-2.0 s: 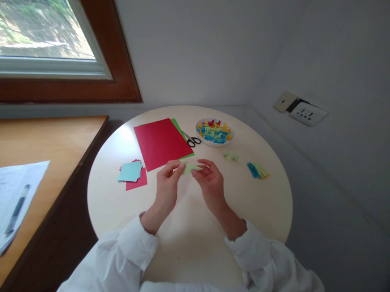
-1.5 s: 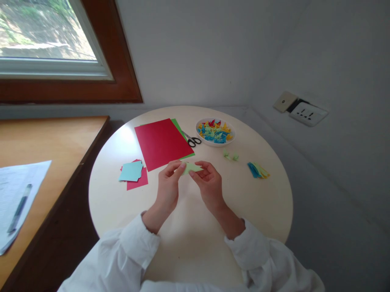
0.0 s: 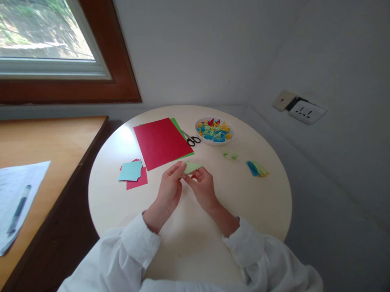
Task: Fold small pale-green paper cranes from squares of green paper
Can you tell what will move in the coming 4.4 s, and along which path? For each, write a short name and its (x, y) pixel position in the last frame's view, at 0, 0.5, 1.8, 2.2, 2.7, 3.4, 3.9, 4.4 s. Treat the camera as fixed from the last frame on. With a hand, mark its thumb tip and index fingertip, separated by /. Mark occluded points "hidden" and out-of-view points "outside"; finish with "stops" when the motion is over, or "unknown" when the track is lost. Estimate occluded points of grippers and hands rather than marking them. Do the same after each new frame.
left hand: (187, 163)/(189, 164) (187, 163)/(188, 164) (193, 169)/(193, 173) (191, 171)/(187, 178) (191, 170)/(187, 177) (192, 169)/(187, 157) (196, 176)/(190, 161) (190, 177)/(191, 161)
right hand: (182, 174)/(187, 171) (181, 176)/(183, 173) (193, 167)/(194, 171) (197, 165)/(200, 170) (193, 167)/(193, 170) (203, 168)/(198, 169) (203, 169)/(195, 168) (203, 167)/(197, 154)

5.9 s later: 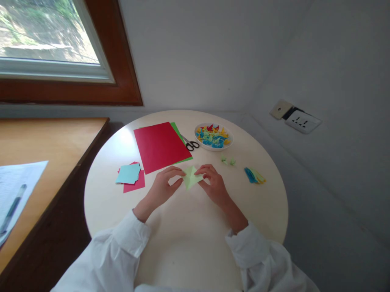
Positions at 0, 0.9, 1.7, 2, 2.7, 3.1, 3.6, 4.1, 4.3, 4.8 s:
left hand: (181, 178)/(186, 177) (184, 178)/(185, 176) (186, 181)/(183, 173) (187, 180)/(183, 177) (185, 183)/(189, 182) (187, 185)/(190, 179) (190, 183)/(188, 182) stops
right hand: (197, 179)/(194, 177) (193, 180)/(192, 179) (191, 182)/(192, 178) (190, 182)/(193, 177) (192, 181)/(190, 173) (191, 181)/(190, 171) (192, 178)/(196, 168) stops

